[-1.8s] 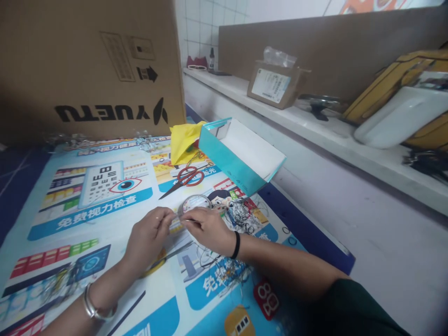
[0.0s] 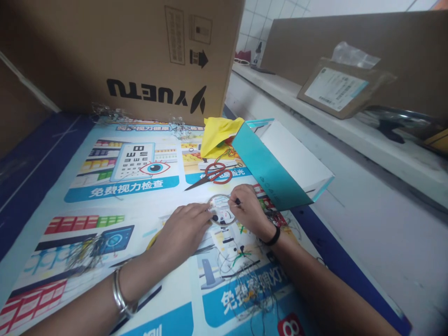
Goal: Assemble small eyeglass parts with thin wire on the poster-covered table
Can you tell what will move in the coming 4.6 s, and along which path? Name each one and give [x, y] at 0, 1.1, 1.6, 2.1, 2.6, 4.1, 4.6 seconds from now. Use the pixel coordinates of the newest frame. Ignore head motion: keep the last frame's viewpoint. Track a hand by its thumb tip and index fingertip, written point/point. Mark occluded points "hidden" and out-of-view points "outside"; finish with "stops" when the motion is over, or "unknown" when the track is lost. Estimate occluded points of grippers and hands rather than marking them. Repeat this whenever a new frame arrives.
thin wire with tiny threaded parts: [229, 199] [228, 197] [228, 196] [233, 191] [237, 188] stops
left hand: [207, 224]/[216, 215] [210, 218]/[216, 204] [221, 214]/[224, 203] [223, 200]/[229, 193] [228, 201]/[228, 206] [232, 186]/[228, 194] [233, 187]/[229, 196]
right hand: [233, 202]/[234, 205] [231, 200]/[231, 204] [231, 200]/[232, 204] [238, 192]/[239, 195] [242, 191]/[242, 192] [245, 191]/[243, 197] [245, 191]/[243, 197]

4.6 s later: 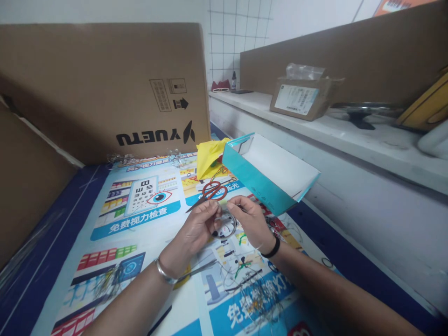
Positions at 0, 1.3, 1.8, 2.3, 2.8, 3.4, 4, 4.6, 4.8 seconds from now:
left hand: [218, 203]/[217, 211] [219, 203]/[217, 210] [219, 204]/[218, 210] [220, 206]/[218, 209] [215, 201]/[216, 206] [219, 205]/[221, 210] [216, 203]/[218, 207] [218, 214]/[220, 219] [217, 215]/[219, 218]
right hand: [229, 205]/[231, 210] [230, 204]/[232, 210] [230, 204]/[232, 210] [229, 206]/[230, 212] [222, 217]/[222, 212] [226, 209]/[223, 216] [225, 212]/[226, 212] [235, 200]/[236, 207] [235, 200]/[236, 207]

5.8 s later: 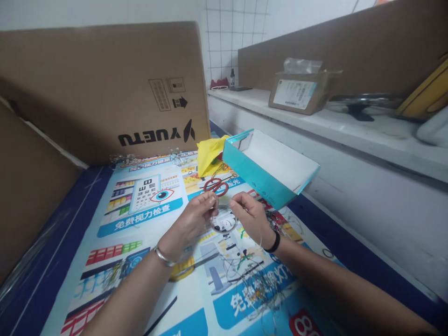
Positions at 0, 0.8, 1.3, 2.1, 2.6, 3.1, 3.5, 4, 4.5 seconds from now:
thin wire with tiny threaded parts: [225, 200] [225, 202] [225, 201] [224, 202] [224, 202] [223, 202] [227, 204] [222, 209] [222, 209]
left hand: [216, 198]/[216, 206] [220, 201]/[221, 208] [220, 202]/[220, 207] [219, 201]/[220, 206] [220, 201]/[219, 205] [222, 201]/[222, 202] [205, 192]/[216, 191] [212, 197]/[216, 191] [217, 202]/[219, 192]
right hand: [232, 202]/[234, 208] [230, 204]/[233, 211] [231, 204]/[232, 210] [230, 204]/[232, 210] [230, 204]/[232, 211] [227, 206]/[229, 211] [231, 204]/[232, 209] [227, 211]/[230, 216] [227, 211]/[229, 215]

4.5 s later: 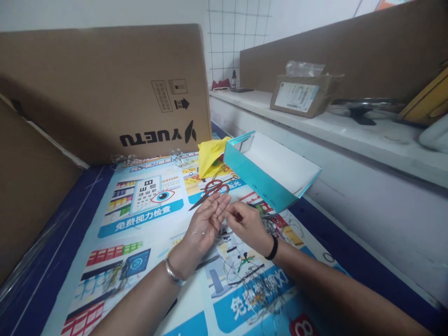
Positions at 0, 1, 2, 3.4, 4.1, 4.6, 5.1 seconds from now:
left hand: [219, 204]/[220, 194] [203, 198]/[216, 191] [202, 197]/[219, 194] [216, 198]/[218, 205] [214, 198]/[218, 201] [219, 201]/[220, 208] [213, 219]/[213, 223]
right hand: [228, 213]/[230, 218] [224, 218]/[229, 225] [222, 218]/[227, 225] [225, 211]/[222, 210] [221, 221]/[219, 211] [227, 212]/[227, 215] [229, 208]/[230, 216]

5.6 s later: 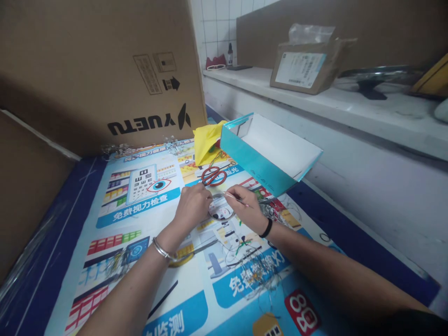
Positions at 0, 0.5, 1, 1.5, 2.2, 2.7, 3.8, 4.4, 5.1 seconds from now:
left hand: [210, 198]/[212, 203] [215, 197]/[215, 202] [216, 197]/[217, 201] [213, 187]/[213, 190] [219, 192]/[219, 192] [217, 192]/[218, 192] [218, 191]/[219, 193] [219, 191]/[219, 194] [213, 190]/[215, 189]

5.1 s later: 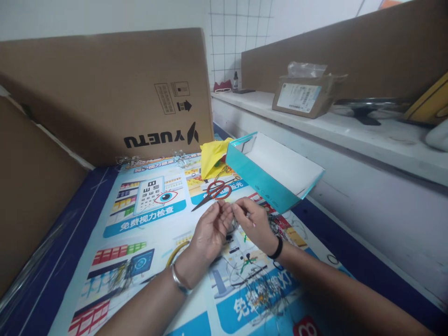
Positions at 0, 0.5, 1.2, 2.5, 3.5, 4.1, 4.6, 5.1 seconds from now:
thin wire with tiny threaded parts: [230, 206] [222, 216] [222, 217] [223, 215] [224, 216] [225, 209] [227, 206] [222, 206]
left hand: [219, 204]/[221, 203] [202, 198]/[217, 195] [205, 199]/[220, 196] [201, 200]/[218, 196] [203, 201]/[219, 195] [215, 200]/[219, 191] [226, 206]/[227, 211] [216, 198]/[219, 203]
right hand: [236, 205]/[235, 212] [228, 217]/[230, 224] [228, 219]/[231, 225] [228, 219]/[230, 225] [229, 218]/[231, 225] [230, 209]/[230, 217] [228, 213]/[228, 216] [223, 217]/[227, 219]

